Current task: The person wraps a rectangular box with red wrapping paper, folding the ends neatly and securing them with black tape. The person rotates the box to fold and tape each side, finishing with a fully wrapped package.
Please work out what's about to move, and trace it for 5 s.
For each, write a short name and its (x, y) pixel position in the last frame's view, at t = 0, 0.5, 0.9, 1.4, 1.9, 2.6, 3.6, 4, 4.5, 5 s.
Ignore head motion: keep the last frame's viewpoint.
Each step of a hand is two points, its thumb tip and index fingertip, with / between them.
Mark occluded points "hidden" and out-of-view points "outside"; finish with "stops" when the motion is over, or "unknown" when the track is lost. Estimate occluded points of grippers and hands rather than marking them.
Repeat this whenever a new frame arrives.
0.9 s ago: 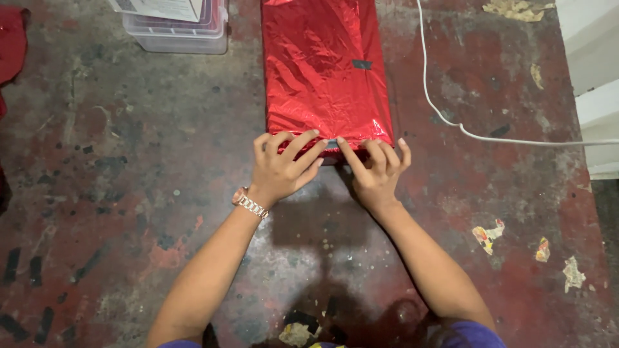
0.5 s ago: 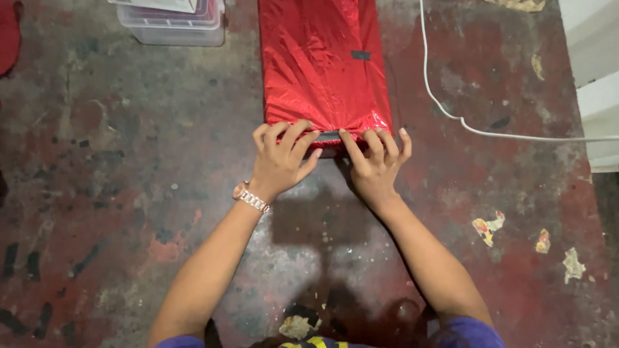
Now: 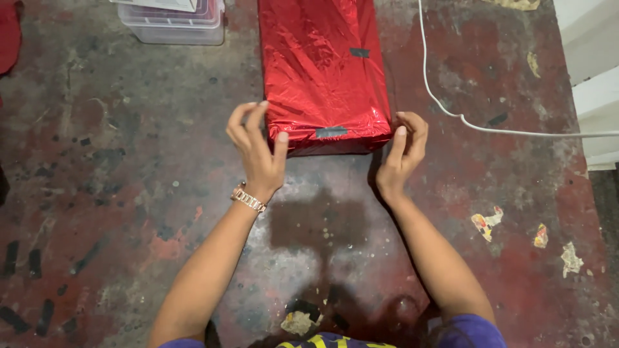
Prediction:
box wrapped in shiny red paper: (323, 56) (326, 55) (329, 78) (314, 88) (319, 91) (306, 82) (335, 94) (332, 90) (328, 94) (327, 92)
left hand: (287, 133)/(265, 104) (281, 128)/(261, 100) (246, 113)/(222, 81) (303, 168)/(292, 138) (309, 182)/(271, 153) (251, 151)/(204, 125) (255, 56)/(237, 36) (289, 131)/(283, 127) (321, 163)/(311, 161) (323, 169)/(311, 171)
right hand: (400, 128)/(398, 115) (391, 135)/(401, 115) (349, 184)/(358, 157) (387, 134)/(392, 125) (423, 86)/(435, 65) (408, 111)/(427, 92) (310, 232)/(338, 191) (382, 180)/(405, 170) (388, 160)/(413, 140) (372, 169)/(378, 149)

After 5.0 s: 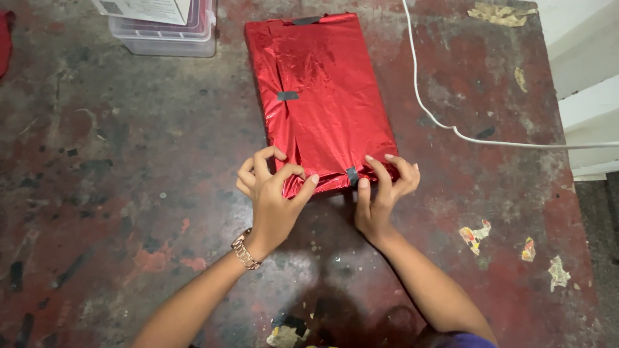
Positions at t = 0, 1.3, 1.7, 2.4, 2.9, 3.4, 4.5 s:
left hand: (316, 180)/(304, 182) (312, 181)/(302, 183) (311, 183)/(302, 185) (307, 184)/(304, 174) (313, 190)/(311, 182) (316, 199)/(311, 183) (311, 183)/(319, 181)
right hand: (365, 179)/(371, 160) (331, 185)/(328, 177) (326, 184)/(329, 177) (333, 180)/(331, 177) (335, 180)/(334, 180) (332, 177)/(335, 176) (364, 169)/(362, 164)

